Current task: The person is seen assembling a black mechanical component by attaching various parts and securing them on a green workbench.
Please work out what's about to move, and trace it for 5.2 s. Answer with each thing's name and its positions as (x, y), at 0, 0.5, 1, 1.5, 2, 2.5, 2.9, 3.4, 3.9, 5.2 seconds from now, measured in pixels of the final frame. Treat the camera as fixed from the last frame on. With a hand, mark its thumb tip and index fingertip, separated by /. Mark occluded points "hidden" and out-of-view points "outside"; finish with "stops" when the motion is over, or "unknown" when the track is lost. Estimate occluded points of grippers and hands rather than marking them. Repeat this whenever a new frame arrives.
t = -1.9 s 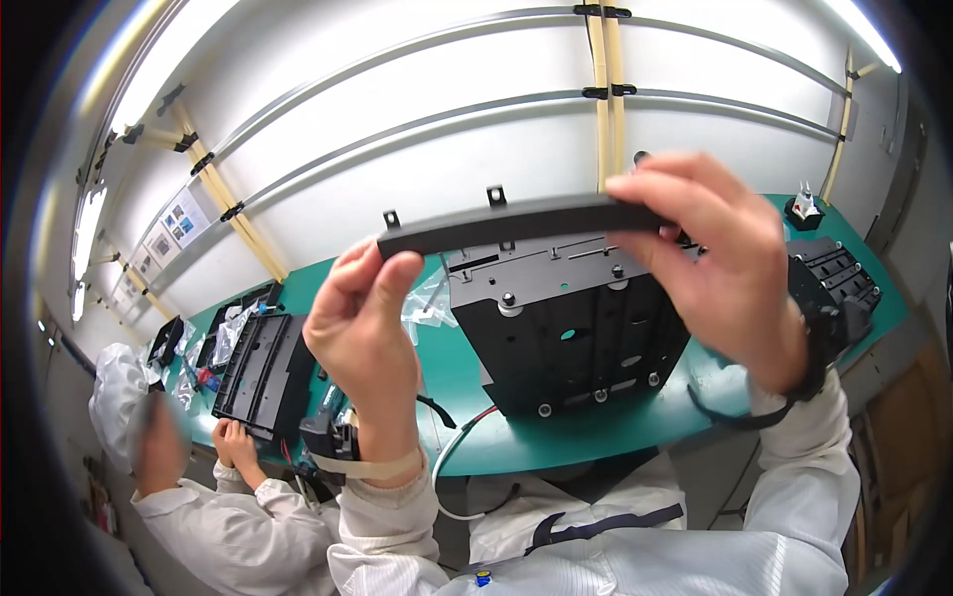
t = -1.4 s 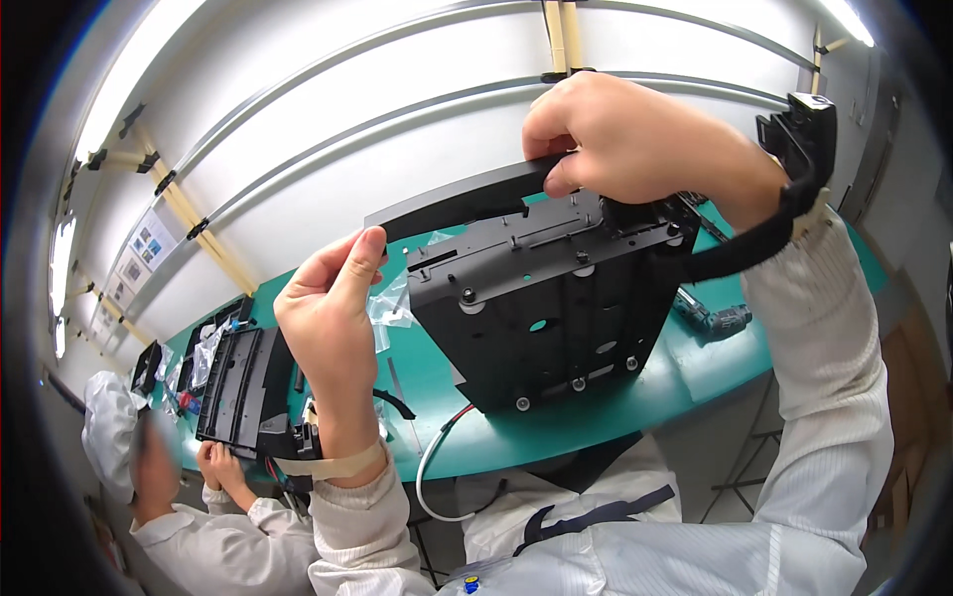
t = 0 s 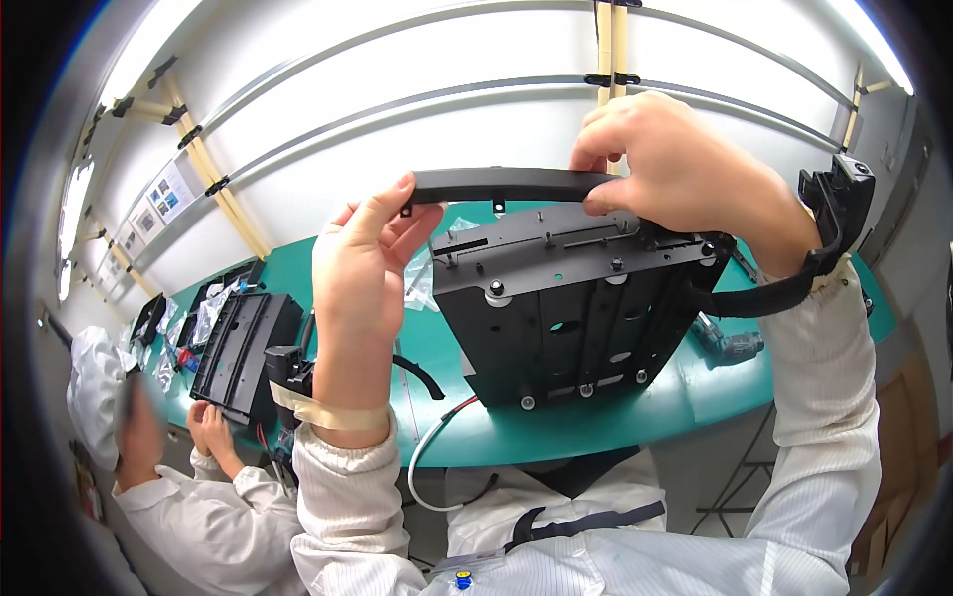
long black metal bracket with tabs: (514, 185) (453, 309) (471, 447) (471, 460) (431, 390) (446, 212) (477, 166) (474, 181) (480, 181) (492, 188)
left hand: (401, 180)/(400, 188) (311, 250)/(312, 248) (482, 520)/(451, 423) (496, 500)/(460, 434) (470, 358)/(472, 329) (480, 177)/(492, 174) (420, 148)/(430, 147) (422, 202)/(420, 191) (431, 202)/(432, 189) (439, 200)/(437, 190)
right hand: (600, 200)/(600, 168) (526, 371)/(508, 322) (536, 440)/(516, 422) (505, 445)/(517, 436) (503, 351)/(477, 325) (508, 187)/(485, 166) (535, 154)/(529, 143) (525, 172)/(517, 160) (530, 169)/(529, 161) (553, 174)/(542, 169)

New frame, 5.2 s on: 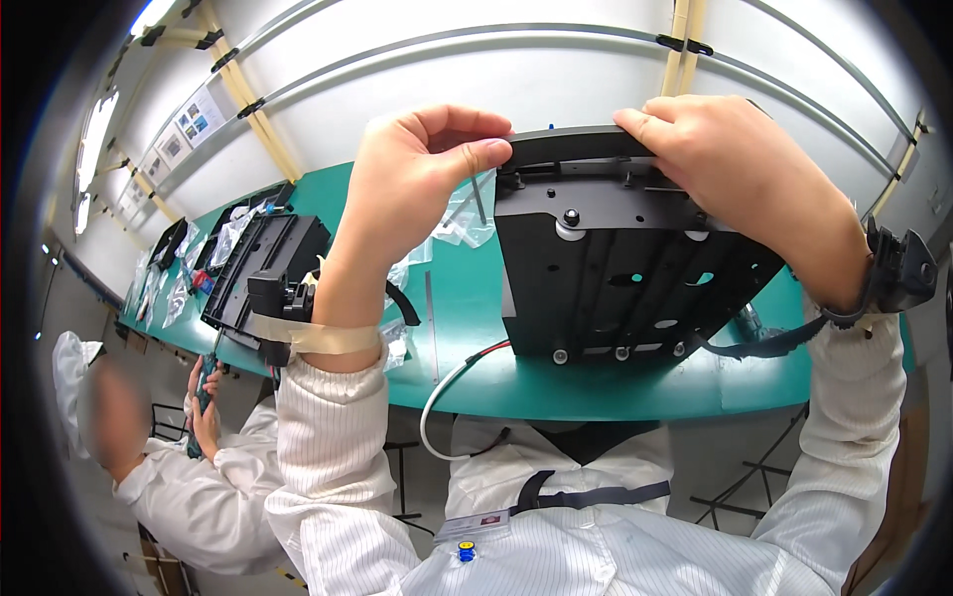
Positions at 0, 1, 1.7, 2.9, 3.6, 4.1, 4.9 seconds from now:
long black metal bracket with tabs: (584, 145) (584, 150) (581, 148) (610, 168) (599, 147) (607, 162) (599, 155)
left hand: (506, 148)/(504, 132) (508, 151)/(507, 135) (498, 148)/(502, 134) (496, 175)/(502, 152) (486, 142)/(493, 123) (504, 166)/(521, 146) (494, 137)/(511, 129)
right hand: (671, 146)/(656, 135) (700, 160)/(647, 127) (678, 163)/(656, 139) (708, 197)/(680, 151) (695, 168)/(664, 125) (726, 178)/(699, 136) (722, 172)/(675, 123)

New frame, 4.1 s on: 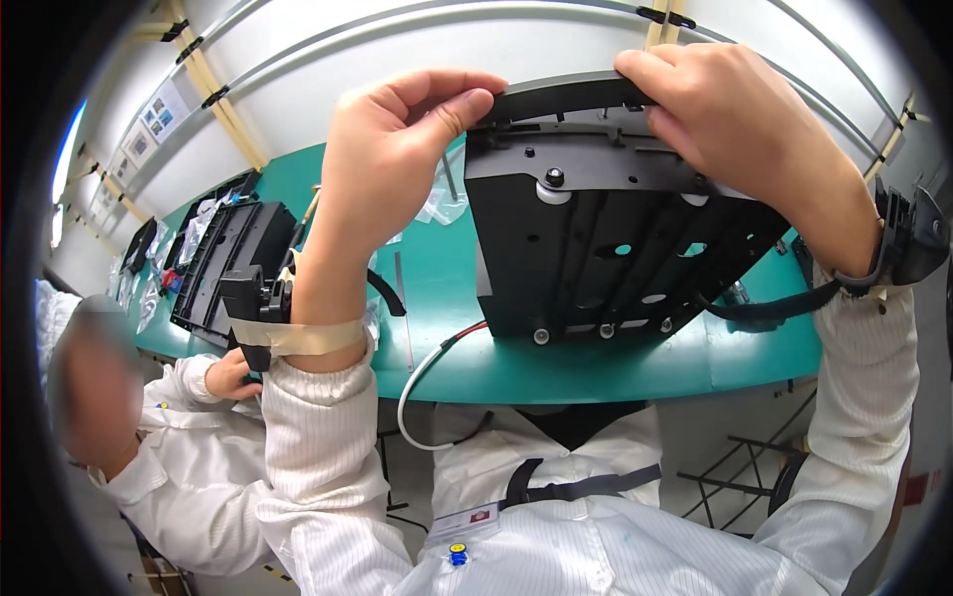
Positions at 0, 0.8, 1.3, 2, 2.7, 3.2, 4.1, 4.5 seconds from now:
left hand: (484, 97)/(496, 85) (477, 73)/(489, 71) (476, 80)/(486, 77) (482, 113)/(487, 102) (494, 127)/(489, 112) (556, 112)/(510, 78) (539, 97)/(557, 100) (534, 76)/(563, 92)
right hand: (670, 105)/(643, 72) (665, 100)/(624, 64) (662, 106)/(624, 71) (661, 117)/(621, 78) (653, 96)/(645, 82) (646, 94)/(645, 82) (642, 106)/(627, 85) (642, 101)/(640, 91)

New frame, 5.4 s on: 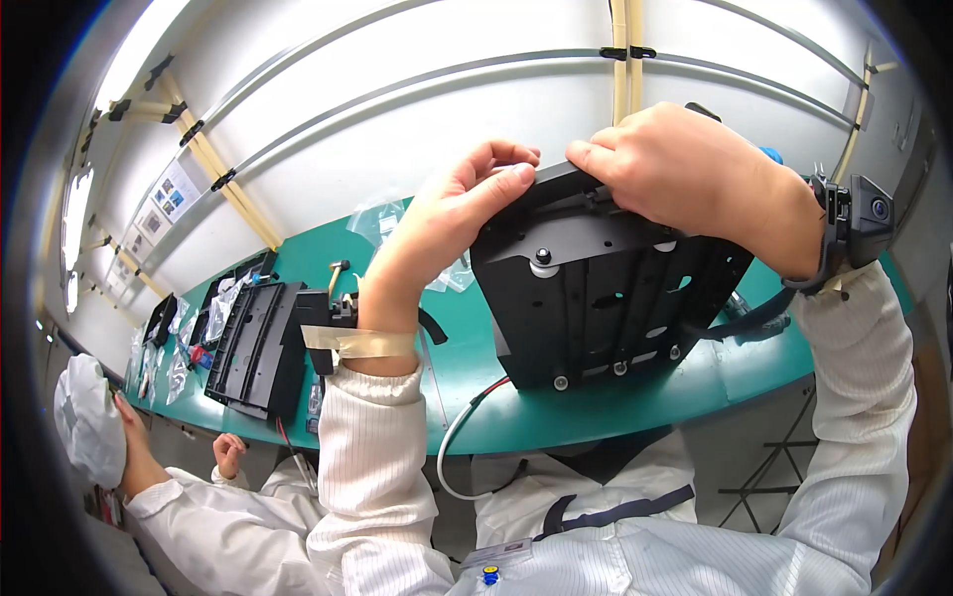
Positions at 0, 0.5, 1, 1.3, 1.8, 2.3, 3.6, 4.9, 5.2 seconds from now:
long black metal bracket with tabs: (554, 185) (562, 179) (575, 180) (588, 182) (587, 195) (589, 197) (580, 197) stops
left hand: (520, 163)/(532, 162) (527, 165)/(540, 176) (527, 169)/(537, 172) (526, 174)/(533, 183) (532, 189)/(535, 203) (534, 199)/(533, 211) (500, 400)/(482, 375) (547, 419)/(537, 402) (548, 418)/(538, 400)
right hand: (617, 171)/(608, 158) (627, 176)/(592, 148) (660, 167)/(640, 147) (672, 165)/(656, 151) (676, 180)/(672, 174) (682, 180)/(681, 184) (724, 344)/(737, 310) (697, 356)/(693, 337) (708, 344)/(704, 330)

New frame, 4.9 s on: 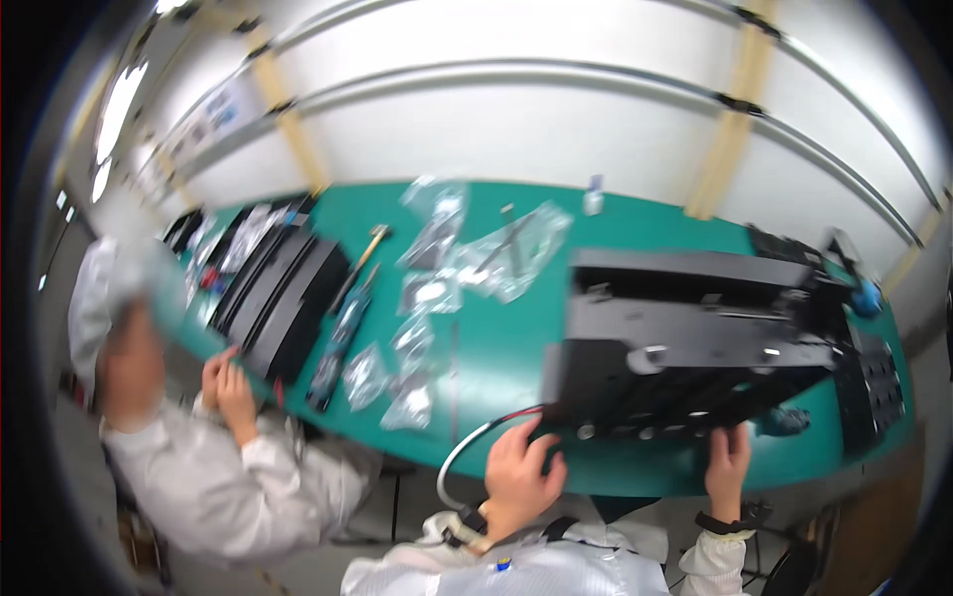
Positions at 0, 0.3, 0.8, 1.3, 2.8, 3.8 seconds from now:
small clear bag of screws: (365, 375) (365, 375) (365, 375) (365, 375) (529, 428) (524, 447)
left hand: (558, 456)/(554, 438) (560, 456)/(556, 437) (477, 453)/(479, 441) (371, 407)/(357, 391) (534, 462)/(533, 444) (434, 441)/(367, 398)
right hand: (718, 433)/(720, 413) (731, 422)/(730, 406) (742, 427)/(741, 413) (745, 429)/(744, 415) (555, 448)/(557, 434) (552, 473)/(535, 449)

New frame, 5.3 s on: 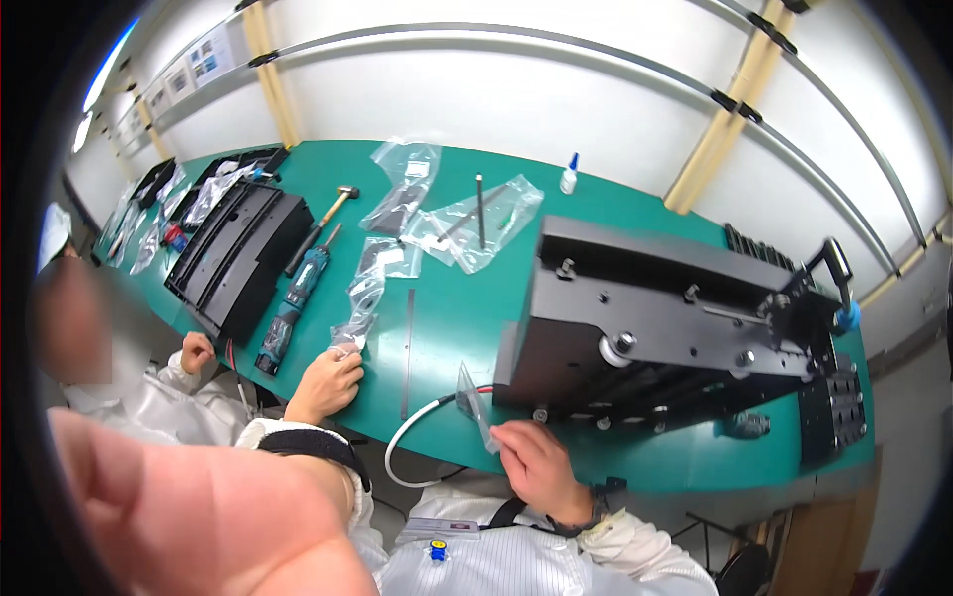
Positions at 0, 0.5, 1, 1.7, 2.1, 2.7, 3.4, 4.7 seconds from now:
small clear bag of screws: (476, 407) (477, 417) (510, 427) (501, 446) (485, 443) (470, 435) (450, 417) (396, 370)
right hand: (504, 447)/(496, 431) (490, 464)/(489, 455) (539, 447)/(519, 437) (485, 459)/(477, 449) (480, 453)/(481, 450) (483, 446)/(468, 433) (461, 420)/(457, 410) (476, 435)/(461, 415)

